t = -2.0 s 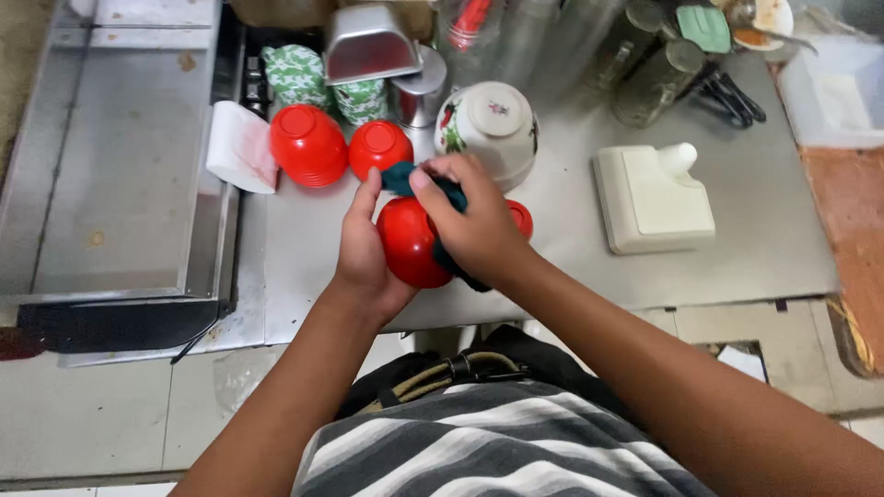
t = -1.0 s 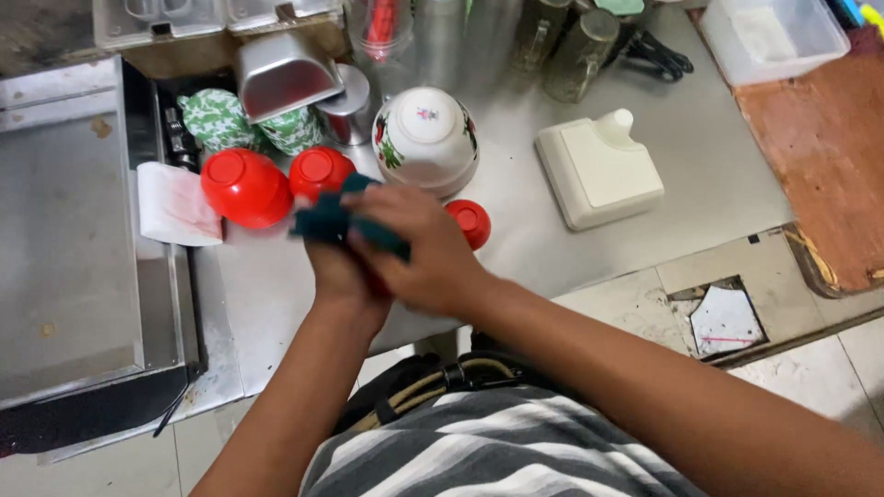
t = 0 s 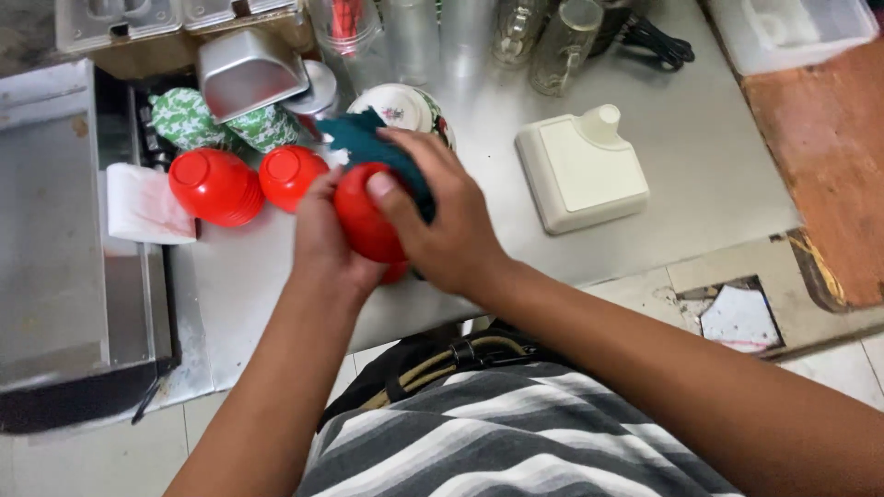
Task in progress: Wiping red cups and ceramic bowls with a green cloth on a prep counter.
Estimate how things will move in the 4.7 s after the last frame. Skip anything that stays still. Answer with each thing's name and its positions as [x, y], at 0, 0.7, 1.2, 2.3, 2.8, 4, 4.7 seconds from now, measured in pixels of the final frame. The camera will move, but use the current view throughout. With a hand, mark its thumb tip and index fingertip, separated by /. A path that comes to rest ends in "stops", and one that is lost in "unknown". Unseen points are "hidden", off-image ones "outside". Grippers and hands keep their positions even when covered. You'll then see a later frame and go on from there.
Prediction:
dark green cloth: [376, 149] [386, 122] [382, 150] [436, 197] [483, 136] [449, 83] [406, 177]
red plastic cup: [369, 213] [397, 203] [392, 211] [414, 234] [400, 227] [407, 148] hidden
left hand: [337, 163]/[374, 154] [350, 176]/[380, 159] [353, 179]/[385, 160] [360, 182]/[394, 216] [340, 192]/[370, 251] [340, 138]/[368, 124] [365, 150]/[385, 145]
right hand: [385, 164]/[385, 132] [401, 123]/[404, 139] [416, 132]/[417, 135] [407, 210]/[397, 191] [542, 45]/[459, 75] [451, 117]/[452, 121] [473, 210]/[415, 156]

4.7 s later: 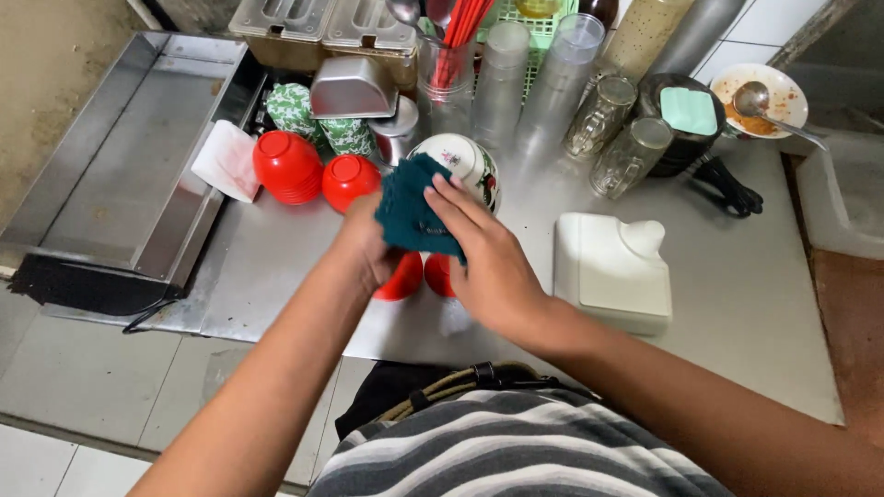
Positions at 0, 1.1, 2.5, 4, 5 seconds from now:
dark green cloth: [416, 207] [450, 213] [457, 267] [381, 297] [505, 287]
red plastic cup: hidden [424, 264] [336, 265] [336, 281] [324, 251]
left hand: [403, 183]/[421, 185] [381, 229]/[412, 233] [300, 233]/[338, 237] [315, 259]/[356, 266] [297, 200]/[359, 231]
right hand: [464, 257]/[427, 192] [446, 234]/[438, 224] [446, 242]/[439, 247] [359, 247]/[354, 253] [492, 267]/[517, 263]

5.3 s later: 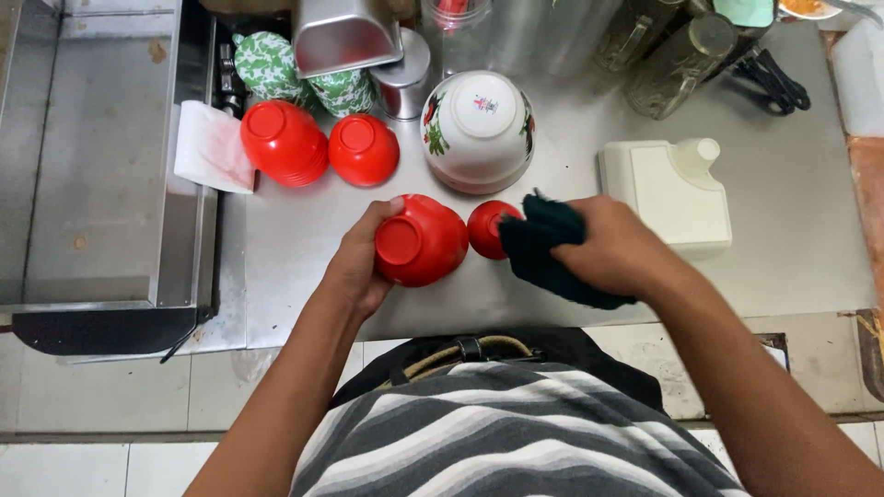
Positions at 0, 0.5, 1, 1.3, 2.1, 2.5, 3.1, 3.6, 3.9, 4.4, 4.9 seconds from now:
dark green cloth: [550, 251] [481, 257] [488, 260] [567, 140] [408, 116] [409, 118] [438, 105] [511, 122] [544, 181] [577, 91] [545, 134]
red plastic cup: [414, 242] [413, 212] [422, 215] [421, 219] [413, 218] stops
red plastic cup: [363, 149] [363, 149] [363, 149] [363, 149] [358, 136] [339, 125] [419, 178] [500, 208] [499, 216] [548, 185] [519, 203]
left hand: [393, 199]/[412, 203] [428, 222]/[392, 217] [420, 220]/[392, 211] [420, 225]/[385, 210] [384, 161]/[337, 113] [369, 140]/[301, 102] [412, 121]/[413, 134] [464, 157]/[485, 170] [451, 156]/[479, 161] [499, 124]/[564, 120] [456, 139]/[519, 143]
right hand: [558, 255]/[554, 233] [444, 248]/[448, 205] [464, 243]/[465, 214] [566, 118]/[560, 115] [400, 122]/[395, 121] [409, 108]/[406, 109] [449, 127]/[459, 98] [530, 147]/[523, 115] [570, 182]/[567, 158] [584, 122]/[563, 129] [540, 162]/[513, 165]

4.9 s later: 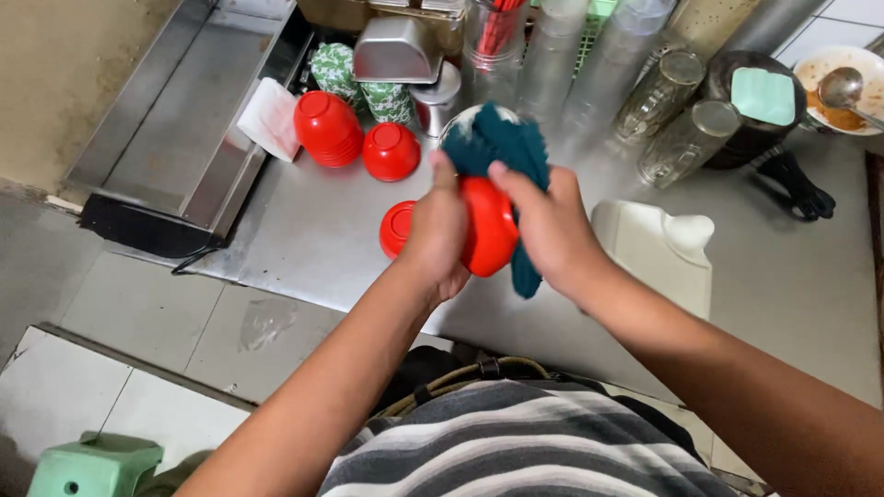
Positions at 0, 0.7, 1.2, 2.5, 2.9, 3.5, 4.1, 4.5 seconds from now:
dark green cloth: [503, 159] [488, 138] [425, 172] [544, 139] [544, 143] [490, 144] [508, 141] [458, 146]
red plastic cup: [486, 225] [474, 200] hidden [510, 209] [502, 209] [488, 202] [475, 196] [450, 211]
left hand: [434, 153]/[499, 175] [420, 132]/[487, 172] [418, 135]/[467, 139] [468, 123]/[537, 151] [454, 130]/[526, 157] [459, 151]/[516, 154] [445, 139]/[507, 160] [424, 145]/[486, 173]
right hand: [492, 179]/[475, 183] [483, 144]/[470, 163] [451, 170]/[461, 142] [548, 153]/[533, 170] [539, 157]/[527, 172] [501, 164]/[503, 161] [506, 147]/[497, 158] [458, 164]/[459, 161]

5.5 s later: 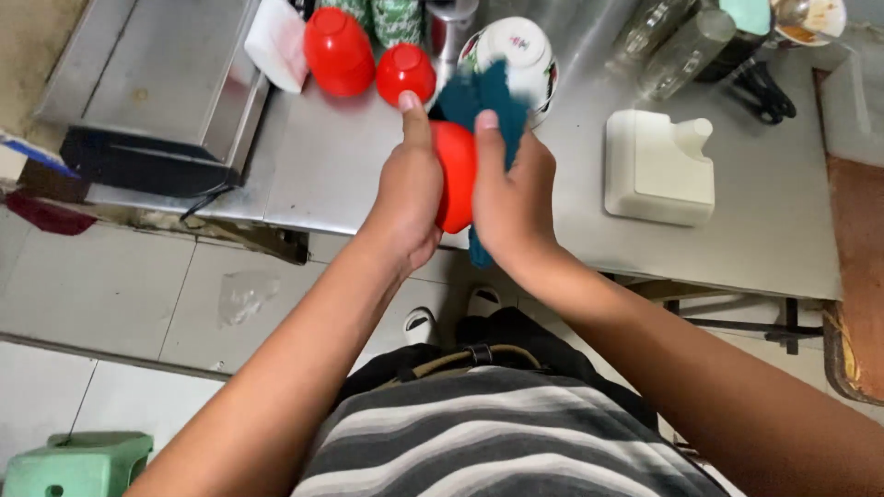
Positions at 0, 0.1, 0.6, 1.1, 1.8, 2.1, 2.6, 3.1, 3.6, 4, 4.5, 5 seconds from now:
dark green cloth: [483, 110] [428, 123] [447, 219] [461, 200] [475, 194] [460, 202] [459, 174] [482, 184] [479, 191] [528, 156] [587, 101] [562, 110]
red plastic cup: [454, 175] [449, 184] [421, 227] [440, 216] [453, 177] [439, 202] [437, 166] [454, 178] [455, 186] [493, 163] [547, 99] [537, 84]
left hand: [402, 99]/[463, 139] [400, 130]/[453, 143] [402, 138]/[467, 138] [402, 116]/[470, 149] [421, 119]/[476, 156] [406, 128]/[468, 151] [399, 93]/[467, 123] [422, 111]/[486, 146] [437, 108]/[491, 149] [467, 90]/[520, 126] [532, 36]/[573, 83] [551, 29]/[562, 92]
right hand: [482, 121]/[475, 139] [443, 138]/[448, 127] [433, 172]/[433, 147] [468, 141]/[465, 153] [474, 145]/[479, 129] [457, 187]/[474, 133] [449, 180]/[455, 128] [486, 140]/[479, 119] [498, 134]/[482, 135] [541, 122]/[523, 108] [594, 61]/[585, 46] [594, 51]/[552, 78]

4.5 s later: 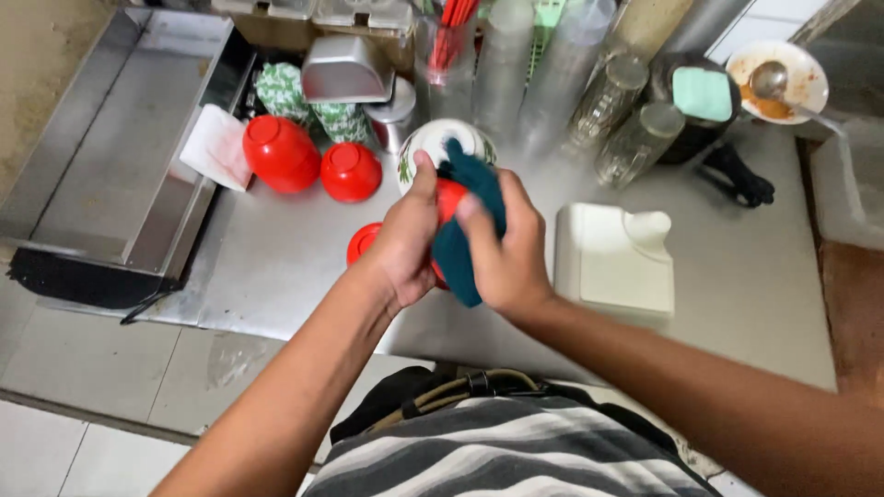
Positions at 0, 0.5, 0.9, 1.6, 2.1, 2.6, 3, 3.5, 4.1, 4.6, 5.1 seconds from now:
dark green cloth: [466, 224] [468, 214] [453, 199] [440, 215] [472, 217] [489, 229] [472, 232] [492, 215] [459, 252] [415, 259] [387, 269]
red plastic cup: [447, 207] [438, 192] [430, 180] [417, 173] [419, 209] [435, 228] [413, 205] [456, 254] [431, 192] [392, 208] [398, 205]
left hand: [418, 153]/[480, 186] [438, 144]/[478, 189] [400, 142]/[468, 160] [380, 145]/[449, 164] [378, 140]/[436, 161] [380, 192]/[396, 163] [414, 194]/[412, 191] [453, 193]/[465, 182] [412, 183]/[459, 175] [390, 205]/[427, 205] [361, 211]/[416, 219]
right hand: [459, 191]/[466, 165] [489, 159]/[459, 181] [447, 181]/[467, 148] [440, 170]/[440, 181] [477, 156]/[435, 164] [483, 182]/[459, 185] [462, 182]/[442, 189] [483, 185]/[462, 198] [447, 218]/[439, 213] [393, 249]/[398, 235] [369, 240]/[375, 236]

